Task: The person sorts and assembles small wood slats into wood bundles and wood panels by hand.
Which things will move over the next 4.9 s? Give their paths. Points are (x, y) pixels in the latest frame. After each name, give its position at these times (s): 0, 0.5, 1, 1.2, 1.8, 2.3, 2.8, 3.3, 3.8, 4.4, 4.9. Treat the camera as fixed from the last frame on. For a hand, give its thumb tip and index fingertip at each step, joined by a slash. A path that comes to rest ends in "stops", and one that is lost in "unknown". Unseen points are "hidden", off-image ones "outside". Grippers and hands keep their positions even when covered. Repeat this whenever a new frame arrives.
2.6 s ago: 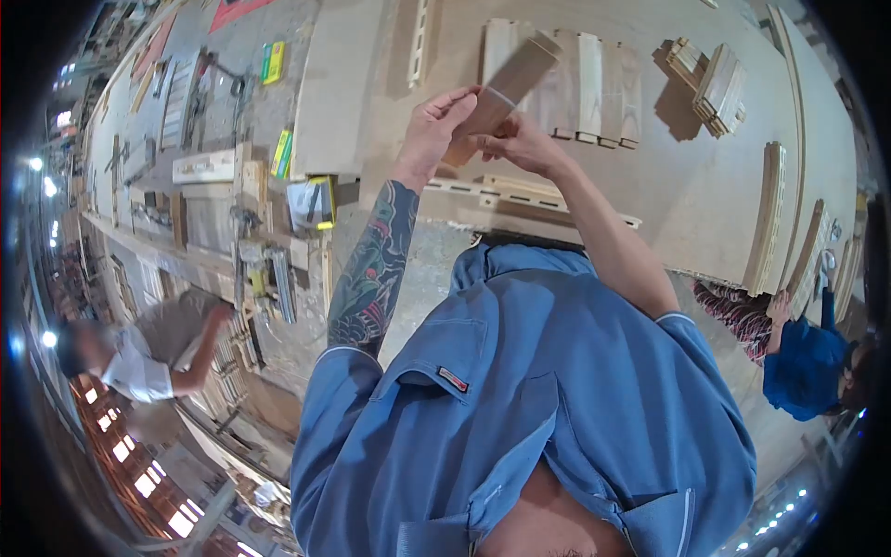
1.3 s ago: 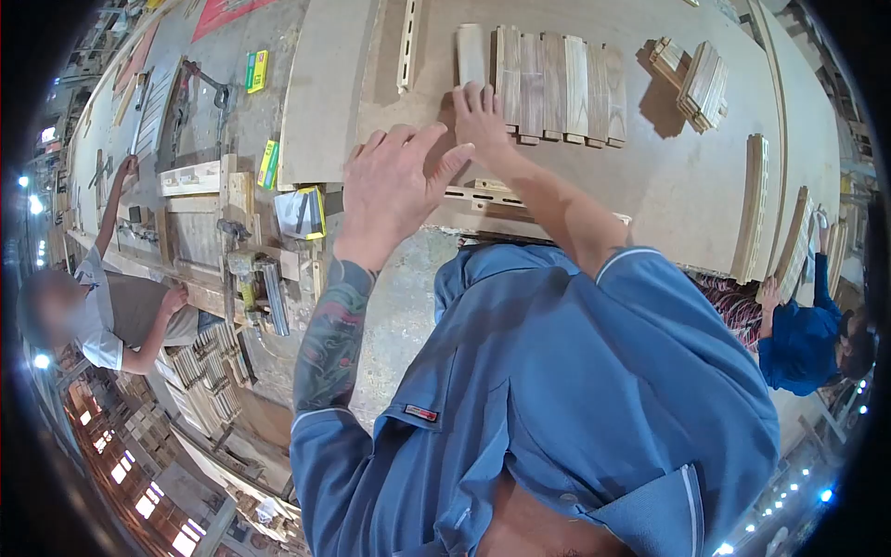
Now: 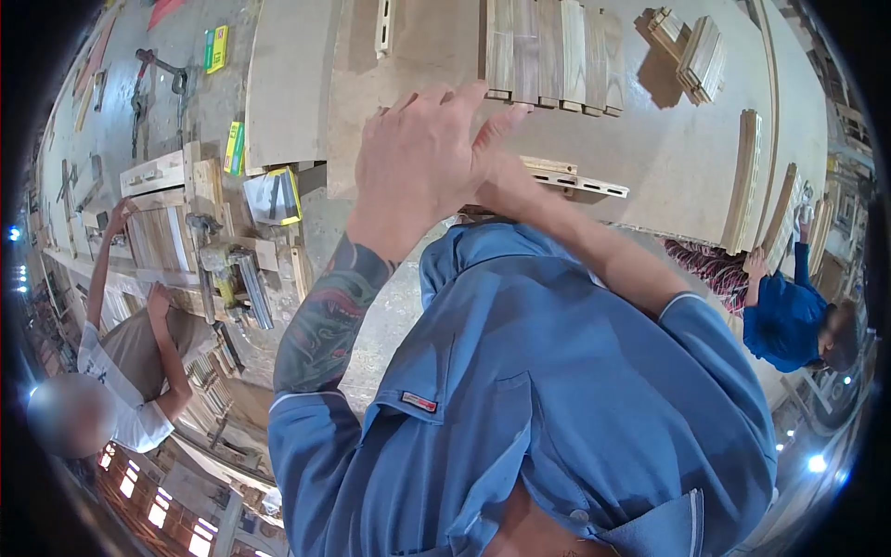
brown wood slat: (500, 42) (435, 60) (530, 152) (505, 171) hidden hidden hidden hidden hidden hidden hidden
grayish brown wood slat: (525, 49) (525, 49) (525, 49) (525, 49) (512, 40) (585, 117) (543, 158) hidden hidden hidden hidden
grained brown wood slat: (548, 50) (548, 50) (548, 50) (548, 50) (548, 50) (548, 50) (548, 50) (564, 46) (557, 100) (543, 175) (538, 183)
left hand: (520, 117)/(473, 97) (509, 127)/(468, 105) (515, 127)/(475, 107) (511, 122)/(472, 98) (512, 115)/(469, 88) (520, 130)/(467, 91) (505, 126)/(460, 87) (625, 144)/(587, 104) (590, 141)/(545, 99) (587, 138)/(543, 99) (655, 152)/(611, 129)
right hand: (464, 174)/(457, 155) (452, 96)/(460, 70) (490, 165)/(488, 152) (488, 177)/(489, 163) (482, 97)/(483, 62) (548, 146)/(547, 143) (517, 179)/(537, 177) (549, 110)/(557, 81) (527, 116)/(534, 107) (527, 185)/(527, 171) (570, 176)/(556, 153)

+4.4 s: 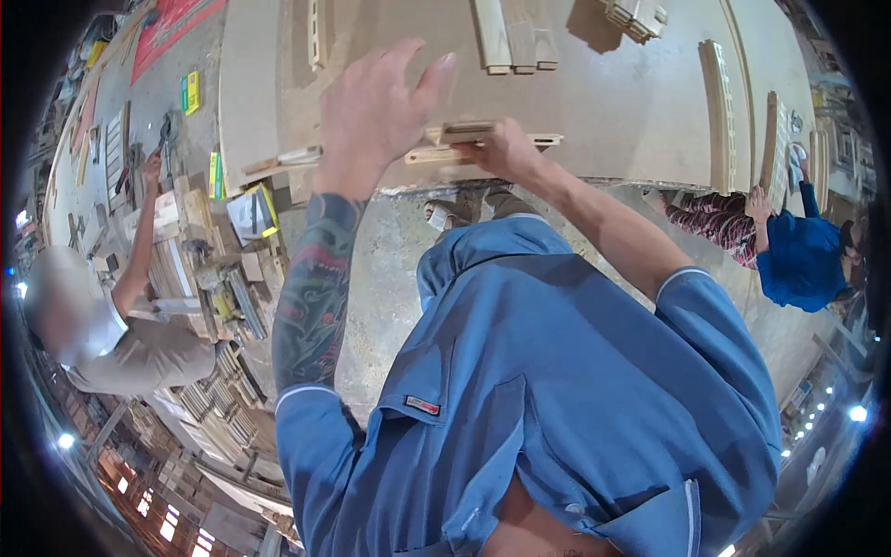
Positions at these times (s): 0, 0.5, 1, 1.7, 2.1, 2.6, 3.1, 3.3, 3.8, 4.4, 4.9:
grained brown wood slat: (466, 132) (463, 131) (459, 129) (465, 137) (456, 138) (528, 123) (474, 117) (454, 125) hidden hidden hidden
brown wood slat: (544, 32) (544, 32) (544, 32) (544, 32) (544, 32) (544, 32) (544, 32) (544, 32) (544, 32) (537, 16) (568, 111)
left hand: (450, 64)/(414, 50) (535, 57)/(498, 59) (476, 41)/(446, 40) (413, 19)/(402, 8) (391, 22)/outside (409, 20)/(399, 20) (425, 24)/(409, 36) (459, 27)/(442, 38) (569, 84)/(532, 62) (501, 55)/(460, 50) (514, 57)/(470, 61)
right hand: (457, 147)/(454, 134) (503, 132)/(484, 113) (460, 157)/(436, 133) (446, 144)/(447, 134) (452, 148)/(456, 133) (520, 120)/(524, 87) (475, 128)/(479, 107) (458, 145)/(462, 128) (470, 148)/(461, 125) (527, 46)/(558, 39) (516, 132)/(513, 114)

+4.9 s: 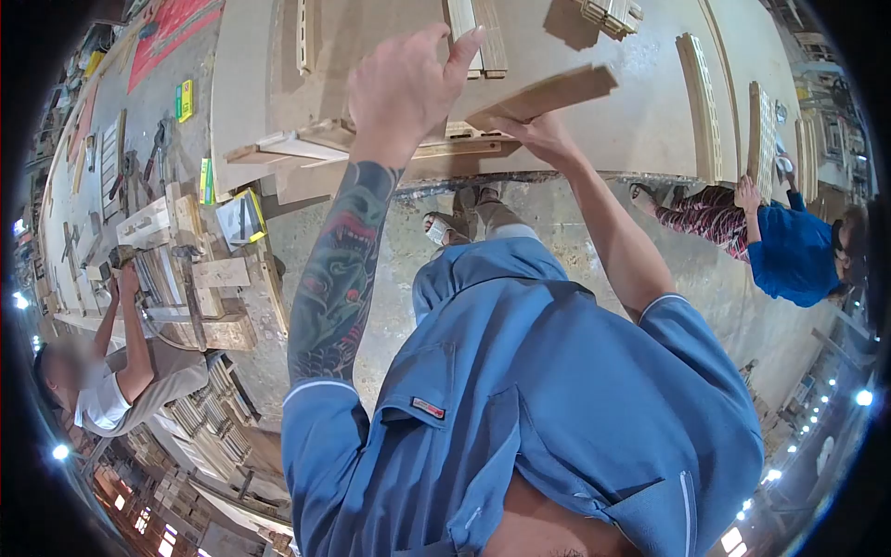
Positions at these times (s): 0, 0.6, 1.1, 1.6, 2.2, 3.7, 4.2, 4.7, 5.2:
brown wood slat: (252, 155) (252, 155) (252, 155) (252, 155) (252, 155) (252, 155) (252, 155) (256, 186) hidden
whitish wood slat: (295, 146) (295, 146) (295, 146) (295, 146) (295, 146) (295, 146) (295, 146) (265, 160) outside
brown wood slat: (331, 136) (331, 136) (331, 136) (331, 136) (331, 136) (331, 136) (331, 136) (296, 147) hidden
grayish brown wood slat: hidden (366, 130) (366, 130) (366, 130) (366, 130) (366, 130) (366, 130) (320, 128) hidden
grained brown wood slat: hidden hidden hidden hidden hidden (463, 109) (463, 109) (346, 111) hidden
pale wood slat: (464, 25) (464, 25) (468, 10) (466, 33) (507, 95) hidden (481, 114) (396, 69) outside
tan wood slat: (491, 36) (491, 36) (491, 36) (491, 36) (491, 36) (539, 114) (529, 113) (428, 55) hidden
brown wood slat: (543, 97) hidden hidden hidden hidden hidden (444, 120) (379, 96) hidden
long slotted wood rail: (432, 139) (432, 139) (432, 139) (432, 139) (432, 139) (432, 139) (432, 139) (307, 65) outside
left hand: (480, 37)/(442, 48) (530, 29)/(508, 22) (559, 89)/(521, 51) (498, 88)/(488, 64) (519, 59)/(491, 58) (580, 36)/(563, 41) (311, 151)/(326, 140) (322, 150)/(352, 136) (394, 55)/(403, 58)
right hand: (493, 122)/(490, 106) (468, 142)/(464, 125) (458, 64)/(469, 37) (493, 88)/(493, 83) (502, 129)/(493, 107) (530, 135)/(526, 124) (528, 127)/(525, 112) (502, 72)/(499, 52) (578, 145)/(578, 134)

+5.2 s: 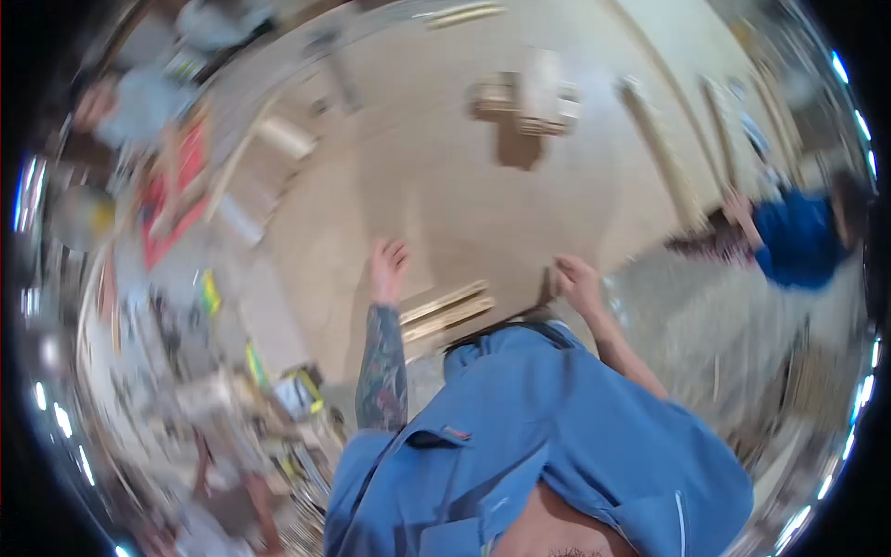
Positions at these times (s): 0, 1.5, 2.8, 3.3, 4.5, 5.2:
long slotted wood rail: hidden (276, 242) (451, 316) stops
stack of wood slats: (530, 89) (530, 89) (529, 95) (414, 239) hidden hidden
stack of wood slats: (551, 92) (551, 92) (552, 94) (476, 201) hidden hidden
brown wood slat: hidden hidden hidden hidden (343, 246) (366, 280)
left hand: (377, 243)/(386, 236) (299, 298)/(283, 303) (529, 109)/(517, 115) (414, 270)/(385, 263) (358, 262)/(335, 264) (324, 311)/(321, 294)
right hand: (559, 270)/(557, 258) (484, 306)/(481, 284) (551, 113)/(554, 116) (498, 229)/(514, 214) (490, 199)/(510, 193) (364, 323)/(359, 307)

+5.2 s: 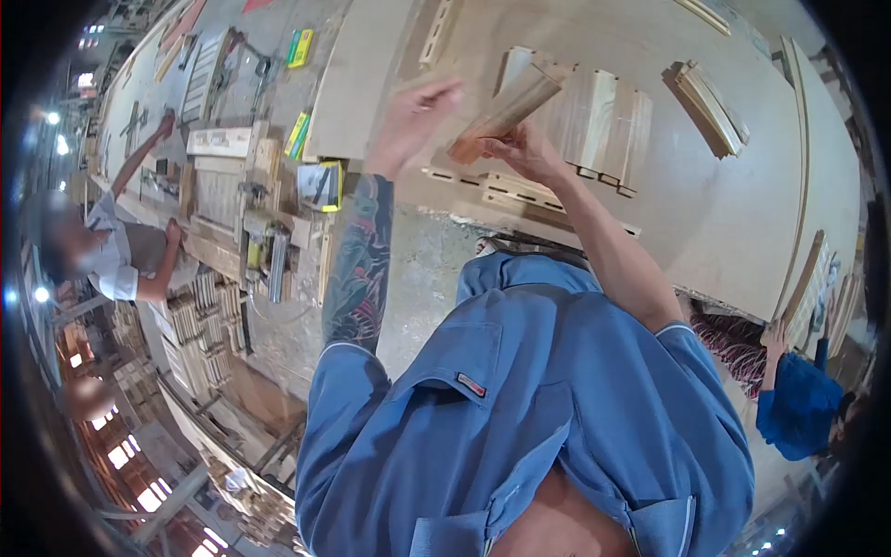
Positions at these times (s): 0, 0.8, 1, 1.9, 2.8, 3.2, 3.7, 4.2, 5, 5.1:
brown wood slat: (510, 111) hidden hidden hidden hidden hidden hidden hidden (405, 162) (405, 162)
whitish wood slat: (515, 67) (515, 67) (515, 67) (507, 136) hidden hidden hidden hidden hidden hidden
grained brown wood slat: (533, 90) (533, 90) (533, 90) (533, 90) (530, 120) (549, 122) (504, 187) hidden hidden hidden
tan wood slat: (557, 111) (557, 111) (557, 111) (557, 111) (557, 111) (557, 111) (557, 111) (554, 123) (555, 180) (546, 186)
left hand: (459, 101)/(462, 88) (466, 128)/(455, 133) (466, 123)/(456, 124) (451, 69)/(469, 66) (493, 120)/(483, 124) (521, 113)/(509, 103) (520, 109)/(499, 115) (554, 145)/(513, 120) (549, 139)/(510, 123) (549, 136)/(513, 119)
right hand: (478, 146)/(477, 132) (441, 180)/(433, 161) (467, 153)/(467, 143) (490, 156)/(491, 143) (533, 76)/(544, 47) (518, 165)/(523, 148) (494, 197)/(493, 176) (556, 77)/(569, 53) (539, 203)/(547, 185) (531, 201)/(536, 186)

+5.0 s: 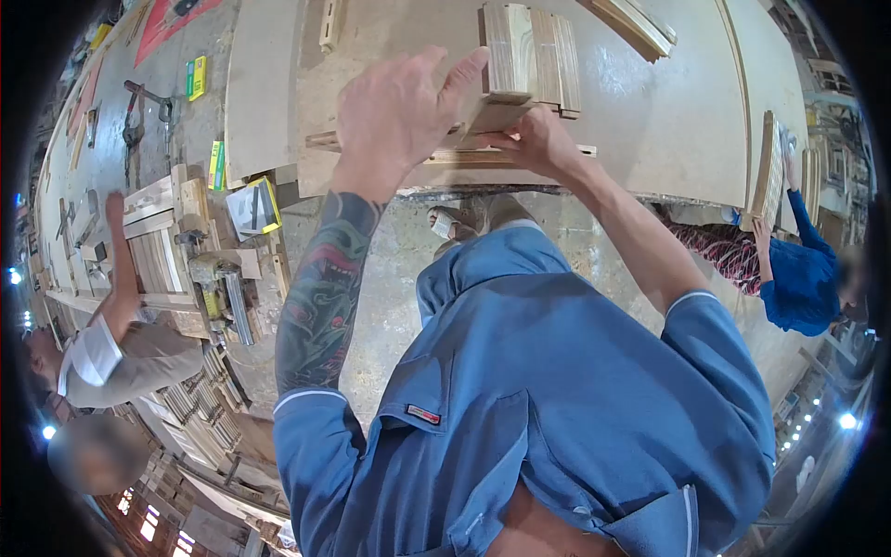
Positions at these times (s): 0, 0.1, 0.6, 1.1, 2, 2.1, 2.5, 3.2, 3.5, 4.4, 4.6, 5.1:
tan wood slat: (497, 114) (491, 121) hidden hidden hidden hidden hidden hidden hidden (487, 133) stops
pale wood slat: (521, 47) (521, 47) (521, 47) (521, 47) (521, 47) (521, 47) (521, 47) (521, 47) (521, 47) (561, 48) (627, 79) (584, 134)
dark brown wood slat: (546, 57) (546, 57) (546, 57) (543, 81) (542, 111) (548, 104) hidden hidden hidden hidden hidden hidden
brown wood slat: (567, 65) (567, 65) (567, 65) (567, 65) (567, 65) (567, 65) (567, 65) (598, 79) (578, 115) hidden hidden hidden
left hand: (484, 63)/(433, 65) (483, 60)/(436, 60) (597, 94)/(563, 67) (599, 89)/(548, 66) (609, 72)/(550, 70) (602, 65)/(547, 69) (626, 74)/(580, 61) (624, 86)/(568, 76) (638, 86)/(580, 83) (656, 114)/(601, 99) (655, 108)/(599, 92) (668, 96)/(615, 95)
right hand: (485, 145)/(488, 124) (476, 145)/(477, 129) (498, 44)/(489, 24) (529, 20)/(528, 11) (528, 139)/(526, 128) (530, 131)/(523, 118) (515, 153)/(510, 134) (582, 103)/(579, 102) (555, 144)/(549, 133) (607, 91)/(568, 90) (591, 112)/(587, 105) (575, 154)/(570, 141)

